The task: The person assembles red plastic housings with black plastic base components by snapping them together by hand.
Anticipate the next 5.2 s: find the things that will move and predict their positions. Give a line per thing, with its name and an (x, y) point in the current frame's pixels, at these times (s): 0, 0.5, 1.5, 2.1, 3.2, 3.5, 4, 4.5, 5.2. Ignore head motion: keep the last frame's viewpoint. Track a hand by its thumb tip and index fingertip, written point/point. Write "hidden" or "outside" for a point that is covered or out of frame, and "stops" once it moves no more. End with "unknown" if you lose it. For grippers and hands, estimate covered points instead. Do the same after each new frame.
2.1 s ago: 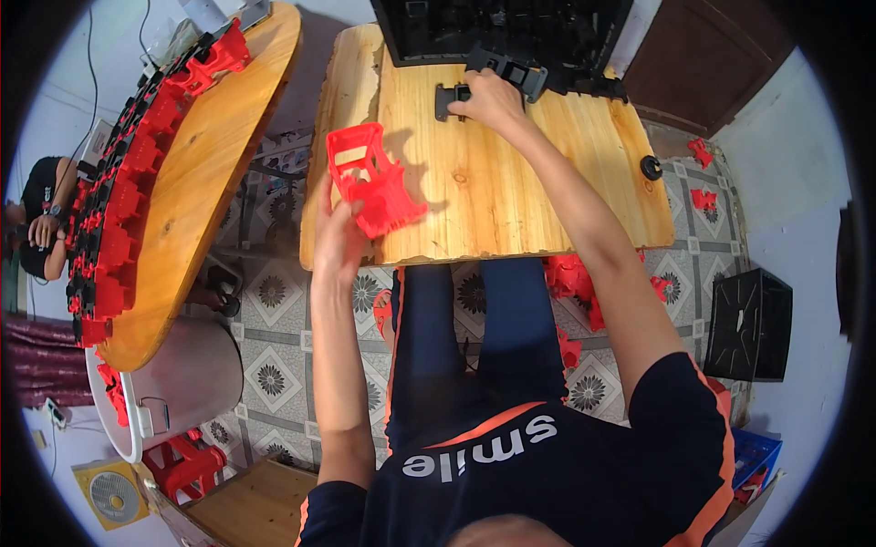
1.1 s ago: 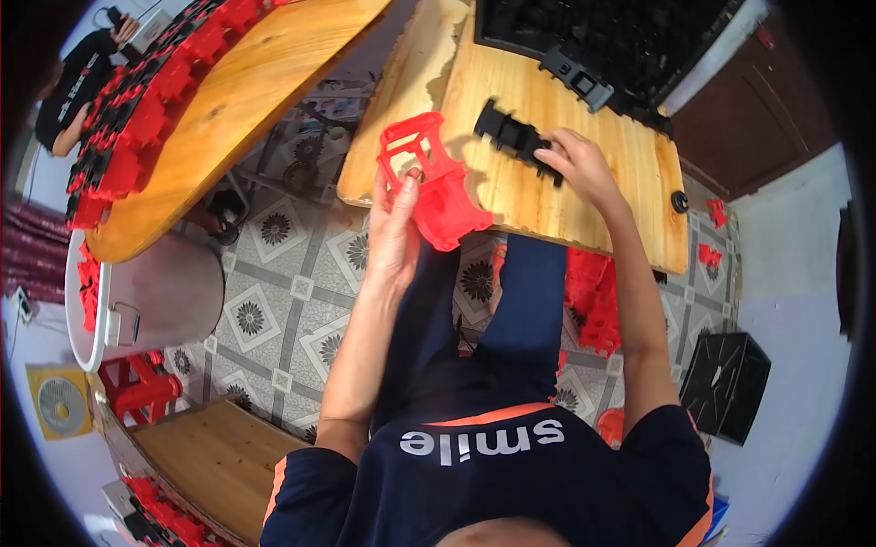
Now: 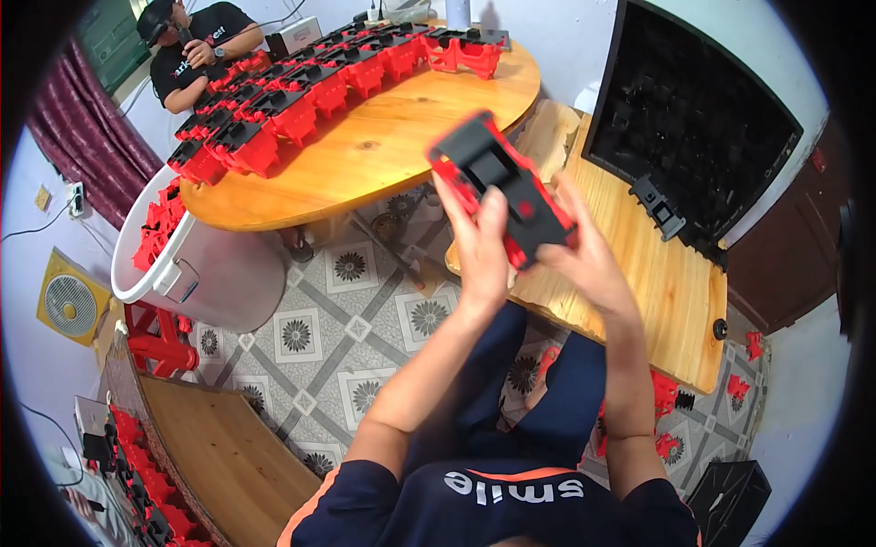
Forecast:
red plastic housing: (495, 194) (456, 70) hidden hidden hidden hidden hidden hidden hidden
black plastic base: (501, 187) (449, 51) hidden hidden hidden hidden hidden hidden hidden
stack of red plastic housings: hidden hidden (706, 299) (688, 289) (747, 325) (692, 263) (605, 258) (599, 234) (598, 214)
left hand: (511, 193)/(458, 161) (464, 80)/(453, 52) (625, 444)/(638, 450) (611, 443)/(627, 437) (659, 429)/(697, 374) (652, 353)/(675, 342) (558, 228)/(558, 223) (642, 285)/(658, 252) (589, 222)/(558, 203)
right hand: (538, 224)/(549, 175) (519, 116)/(515, 108) (663, 384)/(665, 384) (704, 271)/(711, 277) (780, 326)/(779, 316) (728, 261)/(719, 254) (615, 202)/(619, 208) (660, 266)/(656, 267) (595, 266)/(607, 265)

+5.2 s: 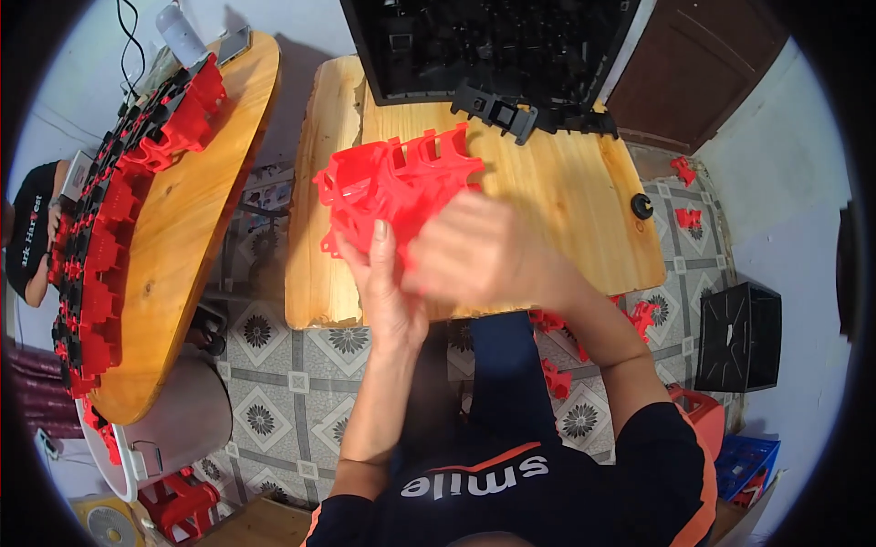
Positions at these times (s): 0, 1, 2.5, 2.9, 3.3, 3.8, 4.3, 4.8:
red plastic housing: (370, 202) (392, 265) (248, 272) (168, 208) (136, 202) stops
black plastic base: (494, 111) (410, 249) (212, 299) (136, 217) (110, 201) (110, 207) hidden hidden
red plastic housing: hidden hidden hidden hidden hidden hidden (489, 185) (453, 294)
black plastic base: hidden hidden (560, 137) (560, 137) (560, 137) (549, 124) (583, 140) (549, 131)
left hand: (381, 224)/(348, 204) (354, 288)/(352, 230) (206, 305)/(171, 252) (104, 224)/(110, 221) (150, 183)/(126, 158) (422, 228)/(396, 168) (469, 231)/(412, 159) (444, 306)/(414, 259)
right hand: (418, 275)/(433, 263) (462, 261)/(434, 251) (324, 313)/(308, 210) (177, 195)/(192, 169) (222, 137)/(235, 129) (547, 119)/(562, 106) (518, 245)/(518, 226) (556, 160)/(566, 127)

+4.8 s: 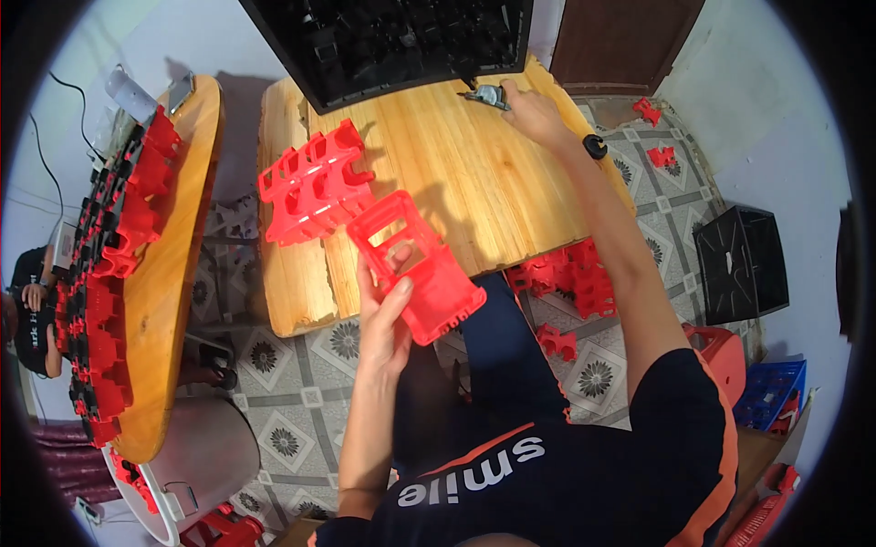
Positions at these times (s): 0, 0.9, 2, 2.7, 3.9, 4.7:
red plastic housing: (415, 267) (411, 278) (322, 323) (107, 338) hidden hidden
black plastic base: (490, 96) (450, 235) (318, 321) (91, 335) hidden hidden
red plastic housing: hidden hidden hidden hidden (404, 223) (387, 245)
black plastic base: hidden hidden hidden hidden (460, 89) (399, 226)
left hand: (405, 279)/(374, 243) (362, 283)/(352, 250) (336, 327)/(257, 306) (92, 305)/(103, 354) (411, 247)/(366, 209) (397, 255)/(357, 221)
right hand: (504, 122)/(507, 89) (470, 255)/(465, 240) (373, 309)/(353, 257) (383, 243)/(378, 227) (453, 104)/(466, 74) (420, 252)/(422, 227)

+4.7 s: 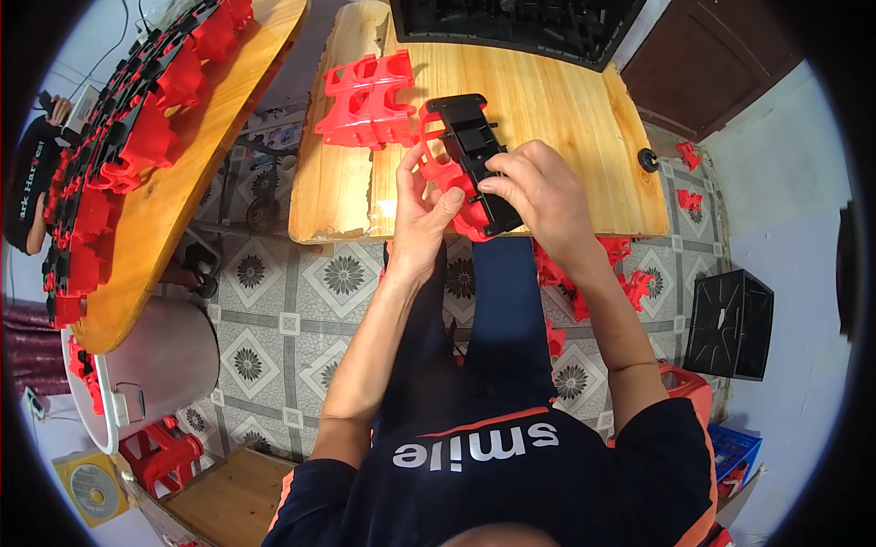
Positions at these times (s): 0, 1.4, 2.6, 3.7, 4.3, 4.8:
red plastic housing: (449, 175) (128, 222) hidden hidden hidden hidden
black plastic base: (475, 157) (95, 217) hidden hidden hidden hidden
red plastic housing: hidden hidden (458, 123) (451, 88) (451, 58) (435, 69)
pile of black plastic bases: hidden hidden outside (478, 44) (498, 51) (498, 51)
left hand: (461, 185)/(422, 145) (88, 207)/(103, 202) (460, 135)/(405, 103) (463, 75)/(408, 51) (462, 77)/(474, 17) (436, 93)/(402, 36)
right hand: (487, 188)/(497, 165) (432, 174)/(420, 148) outside (512, 113)/(511, 77) (625, 173)/(635, 167) (539, 146)/(546, 133)

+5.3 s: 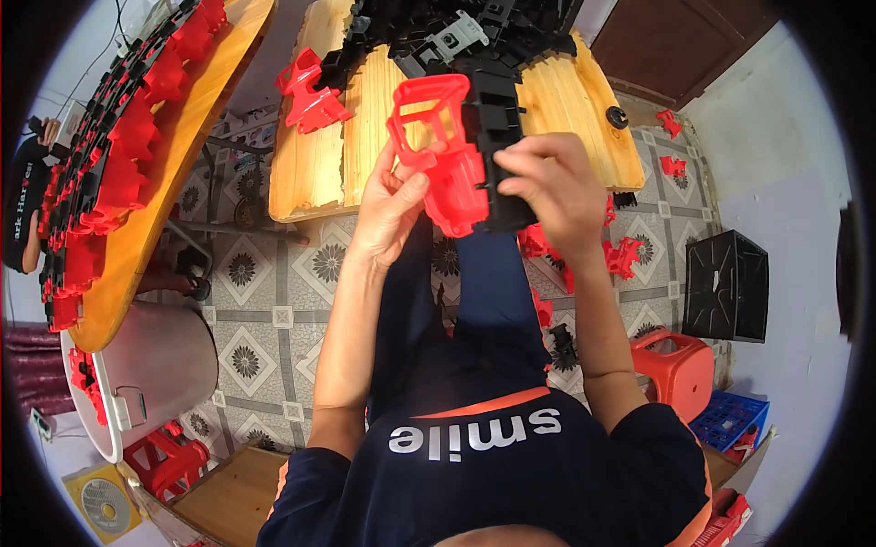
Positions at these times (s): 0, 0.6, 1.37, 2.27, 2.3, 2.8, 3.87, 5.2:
red plastic housing: (441, 153) (429, 178) (415, 183) (385, 188) (383, 190) (344, 142) (69, 315) hidden
black plastic base: (498, 148) (456, 166) (414, 171) (396, 159) (399, 163) (387, 152) (53, 301) hidden
left hand: (427, 173)/(410, 125) (446, 197)/(404, 129) (345, 112)/(393, 114) (324, 121)/(373, 110) (328, 122)/(374, 109) (435, 232)/(286, 132) (55, 320)/(58, 304) (538, 303)/(552, 294)
right hand: (503, 183)/(505, 155) (466, 216)/(460, 186) (409, 128)/(409, 81) (412, 205)/(409, 156) (412, 207)/(409, 147) (398, 107)/(381, 57) (657, 183)/(648, 171) (558, 356)/(558, 366)

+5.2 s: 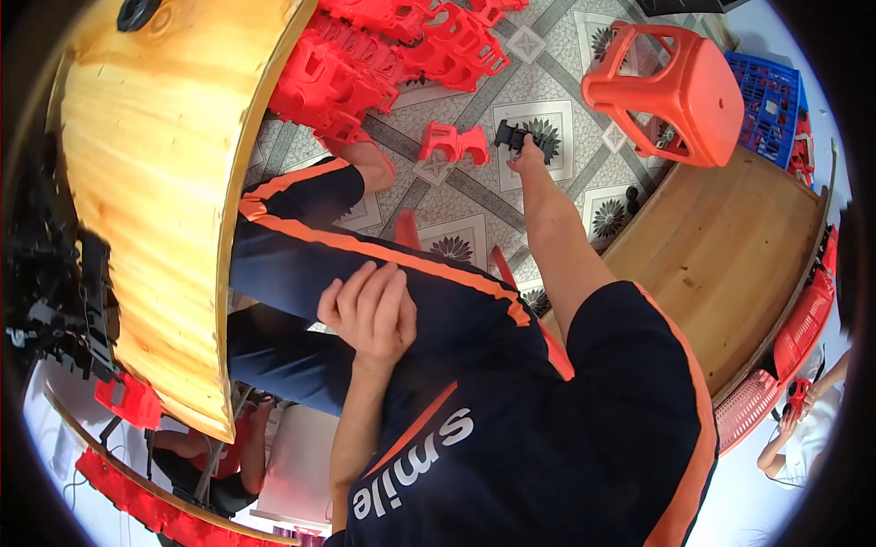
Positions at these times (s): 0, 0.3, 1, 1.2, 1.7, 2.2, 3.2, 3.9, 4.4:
red plastic housing: (453, 142) (453, 142) (424, 130) (454, 125) (242, 447) (198, 436) (229, 441) (229, 458) (230, 463)
black plastic base: (520, 138) (451, 147) (428, 164) (429, 150) outside outside outside outside outside
left hand: (399, 287)/(398, 271) (384, 299)/(383, 274) (390, 290)/(392, 270) (388, 275)/(374, 259) (289, 470)/(194, 364) (221, 434)/(188, 425) (242, 471)/(203, 411) (224, 486)/(194, 443) (236, 483)/(188, 444)
right hand: (506, 140)/(517, 143) (461, 135)/(459, 144) (439, 159)/(436, 147) (449, 133)/(457, 126) (265, 452)/(218, 430) (241, 491)/(200, 507) (192, 473)/(172, 476) (268, 494)/(243, 512) (238, 495)/(207, 505)

